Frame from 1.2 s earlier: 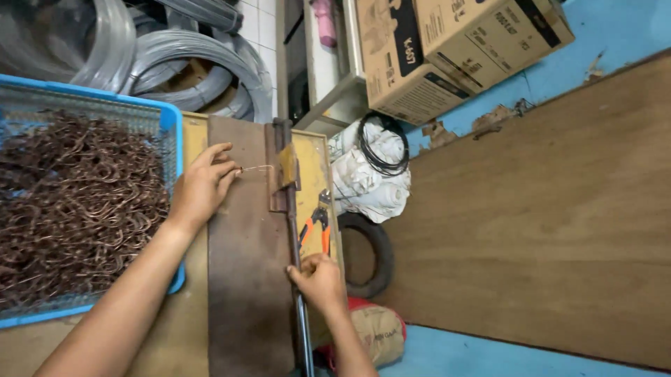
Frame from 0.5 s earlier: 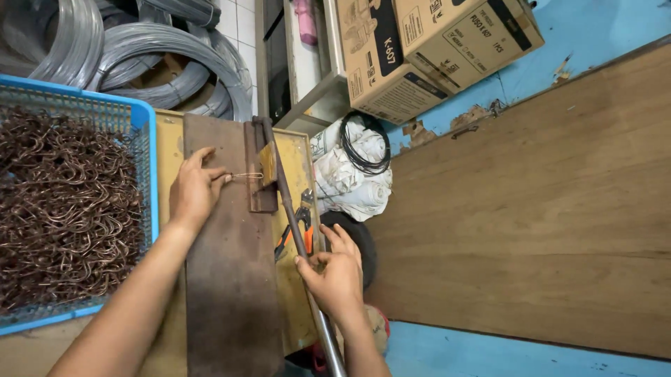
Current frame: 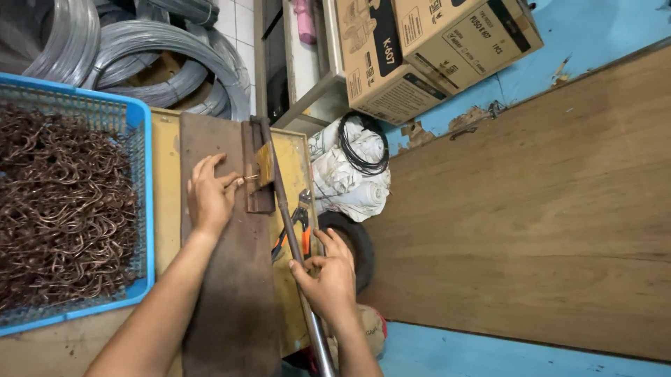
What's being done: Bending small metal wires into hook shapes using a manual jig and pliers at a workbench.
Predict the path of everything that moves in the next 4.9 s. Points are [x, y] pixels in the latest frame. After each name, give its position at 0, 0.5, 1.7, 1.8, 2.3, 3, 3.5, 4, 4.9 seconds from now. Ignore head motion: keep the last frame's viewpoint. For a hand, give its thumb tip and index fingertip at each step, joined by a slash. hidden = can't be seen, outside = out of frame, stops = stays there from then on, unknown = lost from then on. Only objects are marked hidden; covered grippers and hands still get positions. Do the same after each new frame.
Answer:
long steel jig lever with yellow plate: [295, 249] [289, 249] [279, 254] [279, 252] [276, 248] stops
left hand: [240, 179]/[240, 177] [253, 176]/[251, 170] [254, 178]/[251, 173] [255, 177]/[252, 172] [255, 176]/[246, 151] [262, 178]/[260, 171] [250, 172]/[259, 166] [250, 176]/[254, 168] [256, 172]/[255, 169]
right hand: [291, 263]/[307, 283] [287, 269]/[301, 285] [288, 237]/[250, 267] [288, 236]/[247, 277] [283, 233]/[273, 277] [278, 241]/[263, 282] stops

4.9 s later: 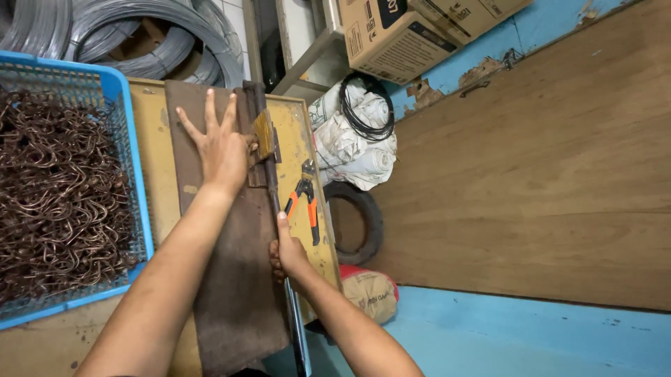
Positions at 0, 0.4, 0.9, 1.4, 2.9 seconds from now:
long steel jig lever with yellow plate: [278, 222] [279, 225] [282, 226] [296, 223] [275, 245]
small copper wire piece: [256, 146] [254, 147] [255, 158] [261, 176] [172, 221]
left hand: [250, 142]/[248, 139] [248, 144]/[241, 135] [251, 158]/[251, 153] [255, 176]/[254, 171] [155, 225]/[153, 218]
right hand: [280, 213]/[273, 258] [271, 229]/[283, 233] [276, 232]/[288, 233] [287, 224]/[299, 230] [190, 215]/[188, 195]

